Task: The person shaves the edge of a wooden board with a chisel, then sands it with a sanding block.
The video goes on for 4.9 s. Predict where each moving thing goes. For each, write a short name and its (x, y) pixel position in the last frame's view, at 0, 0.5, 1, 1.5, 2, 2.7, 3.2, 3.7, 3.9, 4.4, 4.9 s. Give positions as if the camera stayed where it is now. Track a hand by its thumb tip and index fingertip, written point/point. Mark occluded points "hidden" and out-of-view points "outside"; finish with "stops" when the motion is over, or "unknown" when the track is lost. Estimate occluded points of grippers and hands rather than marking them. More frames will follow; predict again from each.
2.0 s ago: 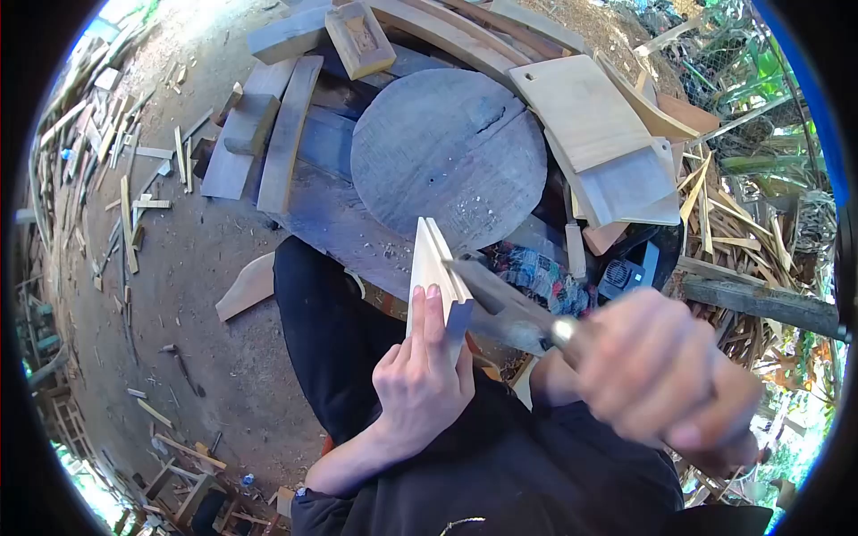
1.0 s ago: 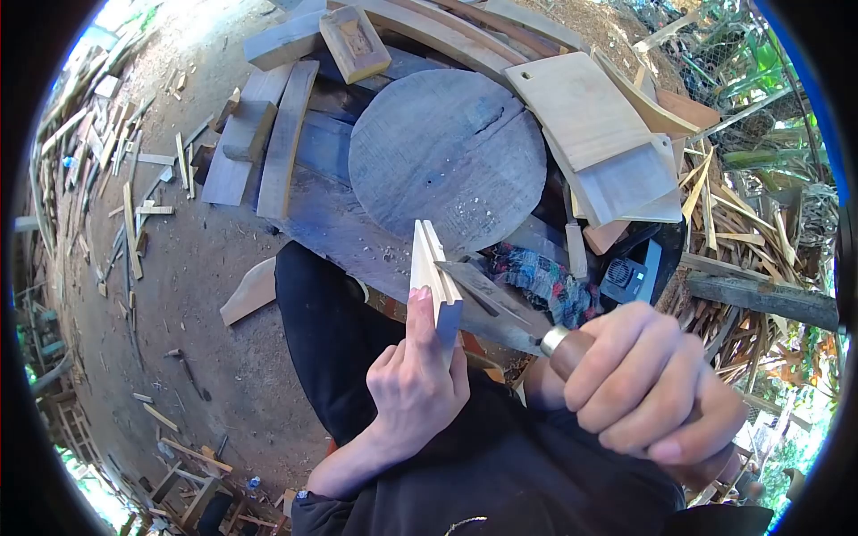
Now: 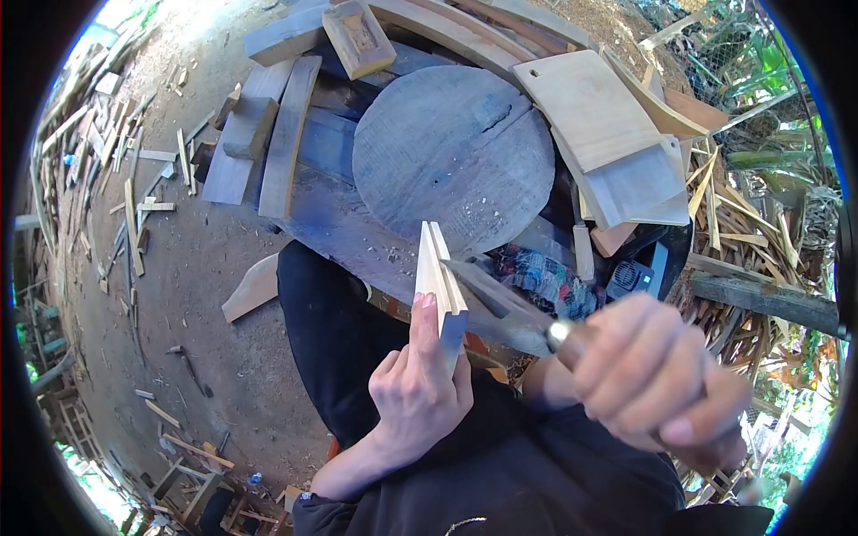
light wooden board with grooved edge: (440, 292) (441, 289) (426, 288) (426, 290) (432, 285) (428, 294) (430, 293) (429, 294) (427, 291) (424, 289) (422, 285)
chisel with wooden handle: (560, 335) (541, 326) (521, 308) (522, 329) (539, 346) (532, 386) (546, 409) (531, 374) (521, 338) (509, 323) (485, 322)
left hand: (450, 343)/(423, 302) (456, 343)/(426, 297) (444, 340)/(401, 299) (441, 340)/(402, 298) (450, 337)/(405, 294) (450, 336)/(400, 292) (467, 348)/(408, 299) (456, 338)/(406, 294) (450, 336)/(399, 291) stops
right hand: (747, 444)/(682, 434) (649, 465)/(636, 433) (670, 456)/(632, 426) (689, 470)/(641, 444) (694, 475)/(662, 440) (648, 535)/(619, 498) outside/(563, 454) (620, 493)/(579, 396) (644, 486)/(609, 409) (673, 472)/(588, 407) (610, 480)/(546, 405)

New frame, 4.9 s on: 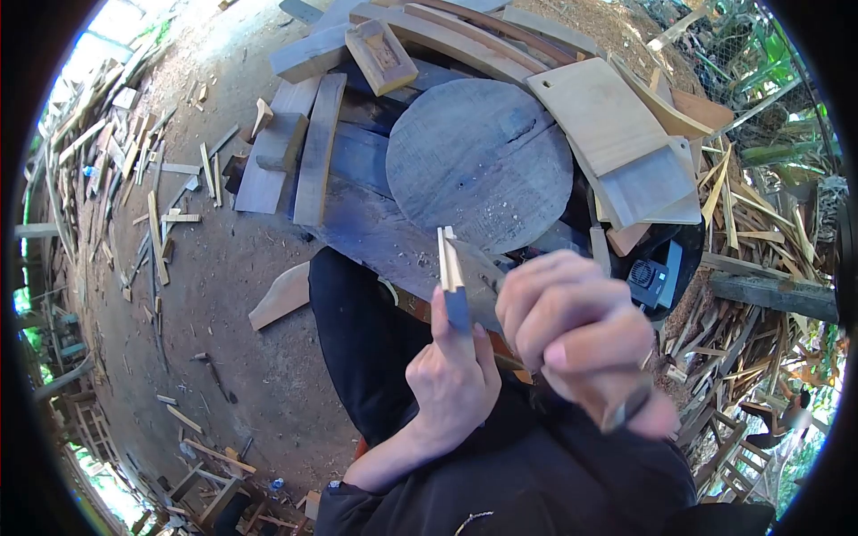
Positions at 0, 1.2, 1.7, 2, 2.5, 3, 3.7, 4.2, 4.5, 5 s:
light wooden board with grooved edge: (453, 283) (459, 285) (452, 290) (442, 308) (451, 297) (453, 287) stops
chisel with wooden handle: (512, 295) (510, 289) (555, 282) (567, 279) (524, 305) (488, 300) (476, 289) (477, 260) (488, 261) (490, 254)
left hand: (476, 329)/(432, 285) (477, 331)/(437, 289) (471, 332)/(428, 292) (444, 336)/(412, 303) (470, 336)/(424, 296) (472, 334)/(428, 290) (469, 337)/(426, 290) (470, 337)/(435, 295) (471, 338)/(435, 298) (471, 336)/(428, 295)
right hand: (620, 427)/(563, 361) (707, 422)/(575, 383) (743, 396)/(673, 342) (713, 399)/(678, 303) (655, 462)/(586, 390) (618, 462)/(532, 372) (617, 444)/(517, 348) (594, 380)/(497, 284) (638, 398)/(533, 306) (659, 372)/(544, 295)

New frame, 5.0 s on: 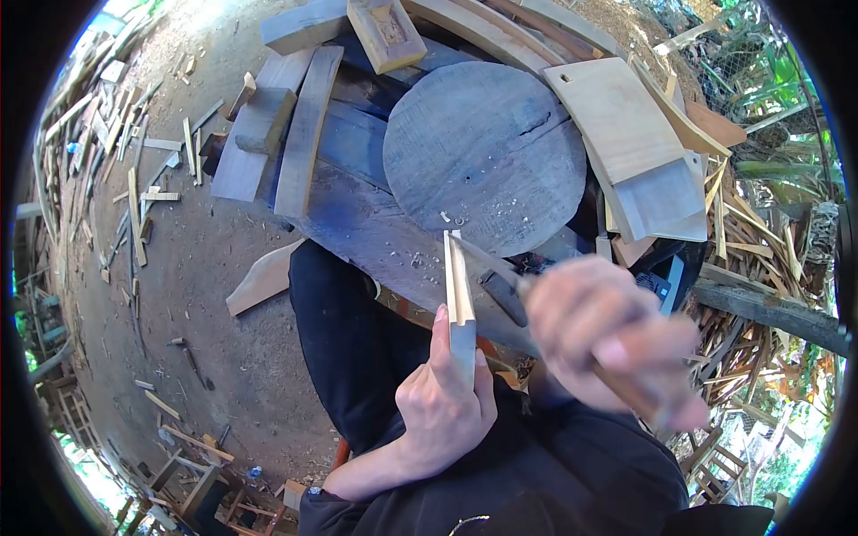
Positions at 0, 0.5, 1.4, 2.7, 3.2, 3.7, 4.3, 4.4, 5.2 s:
chisel with wooden handle: (528, 291) (519, 287) (520, 282) (545, 307) (517, 287) (512, 265) (526, 280) (527, 284) (543, 300)
right hand: (694, 431)/(598, 355) (690, 446)/(573, 373) (729, 394)/(622, 376) (722, 427)/(634, 402) (683, 404)/(602, 376) (700, 390)/(568, 340) (712, 410)/(599, 363) (701, 412)/(603, 386) (701, 447)/(633, 405)

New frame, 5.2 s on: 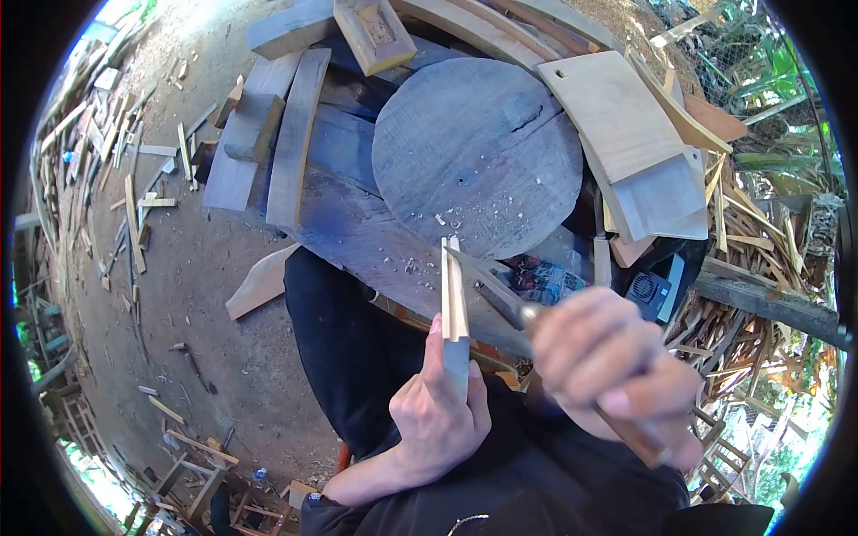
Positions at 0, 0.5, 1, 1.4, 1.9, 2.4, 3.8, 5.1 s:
light wooden board with grooved edge: (454, 315) (455, 318) (458, 317) (464, 314) (460, 315) (457, 314) (398, 392) (449, 379)
chisel with wooden handle: (532, 318) (551, 356) (562, 348) (553, 326) (548, 352) (549, 340) (553, 321) (484, 392)
left hand: (467, 369)/(428, 325) (470, 366)/(427, 321) (474, 363)/(432, 322) (482, 363)/(443, 322) (480, 367)/(436, 325) (475, 364)/(434, 324) (319, 398)/(311, 351) (465, 407)/(421, 352)
right hand: (694, 468)/(623, 432) (666, 503)/(596, 451) (676, 477)/(635, 424) (634, 445)/(590, 338) (615, 512)/(596, 434) (610, 458)/(563, 349) (563, 291)/(533, 259) outside/(592, 492)

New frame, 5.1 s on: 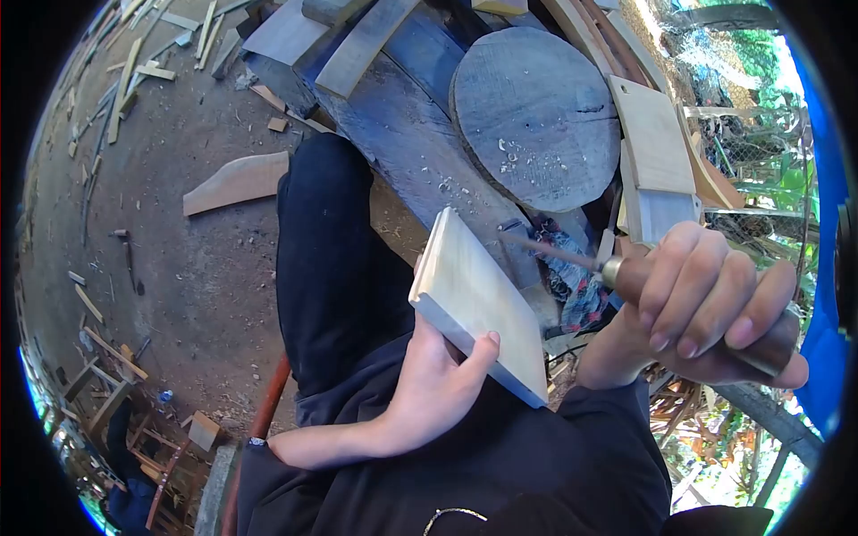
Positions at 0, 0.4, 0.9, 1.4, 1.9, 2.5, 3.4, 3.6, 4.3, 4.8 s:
light wooden board with grooved edge: (477, 303) (482, 275) (481, 267) (477, 256) (481, 252) (488, 255) (488, 250) (486, 244) stops
chisel with wooden handle: (614, 272) (581, 250) (588, 251) (626, 264) (651, 282) (541, 208) (590, 237) (608, 233) (504, 178) (486, 176)
left hand: (491, 336)/(449, 268) (534, 319)/(450, 252) (543, 307)/(498, 254) (548, 310)/(434, 237) (555, 304)/(441, 233) (561, 295)/(454, 246) (561, 297)/(451, 236) (562, 291)/(442, 227) (567, 283)/(446, 224) (566, 282)/(446, 222)
right hand: (794, 383)/(740, 335) (790, 283)/(718, 273) (781, 304)/(726, 309) (780, 281)/(747, 286) (777, 321)/(740, 314) (691, 200)/(647, 216) (768, 244)/(706, 250) (784, 228)/(723, 238) (676, 117)/(608, 191) (639, 115)/(598, 197)

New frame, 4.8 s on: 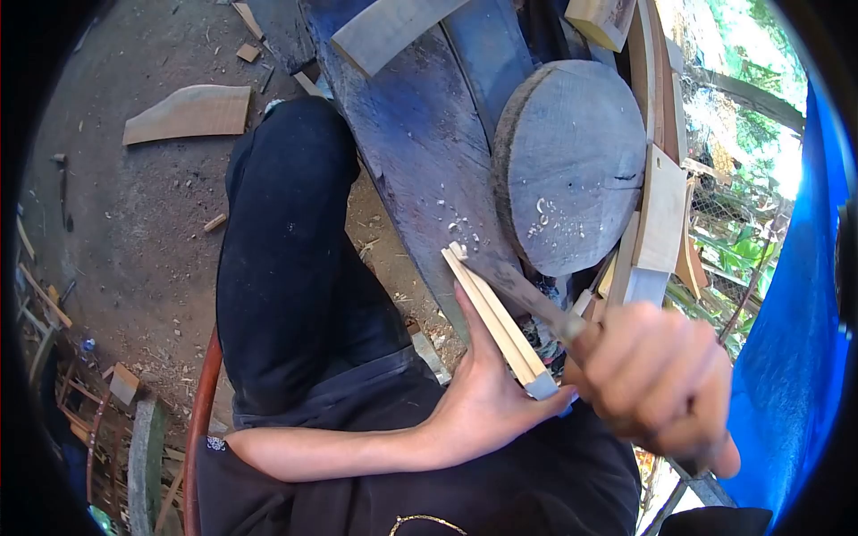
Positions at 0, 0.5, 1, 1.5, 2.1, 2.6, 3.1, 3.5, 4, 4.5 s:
light wooden board with grooved edge: (500, 324) (505, 321) (507, 323) (505, 321) (509, 323) (511, 316) (520, 320) (525, 329) (516, 326) (477, 340)
chisel with wooden handle: (571, 330) (574, 308) (579, 317) (591, 336) (558, 300) (620, 317) (568, 287) (531, 292) (539, 280) (643, 348)
left hand: (569, 390)/(455, 283) (573, 388)/(460, 282) (571, 385)/(459, 275) (567, 385)/(459, 276) (572, 385)/(458, 283) (574, 377)/(454, 275) (588, 371)/(469, 269) (581, 378)/(478, 283) (582, 379)/(467, 275) (487, 394)/(451, 332)
right hand: (742, 448)/(672, 430) (773, 414)/(676, 406) (761, 444)/(672, 416) (767, 453)/(671, 430) (750, 411)/(638, 389) (752, 456)/(681, 417) (765, 399)/(656, 362) (748, 388)/(634, 372) (746, 390)/(645, 376) (735, 473)/(712, 436)

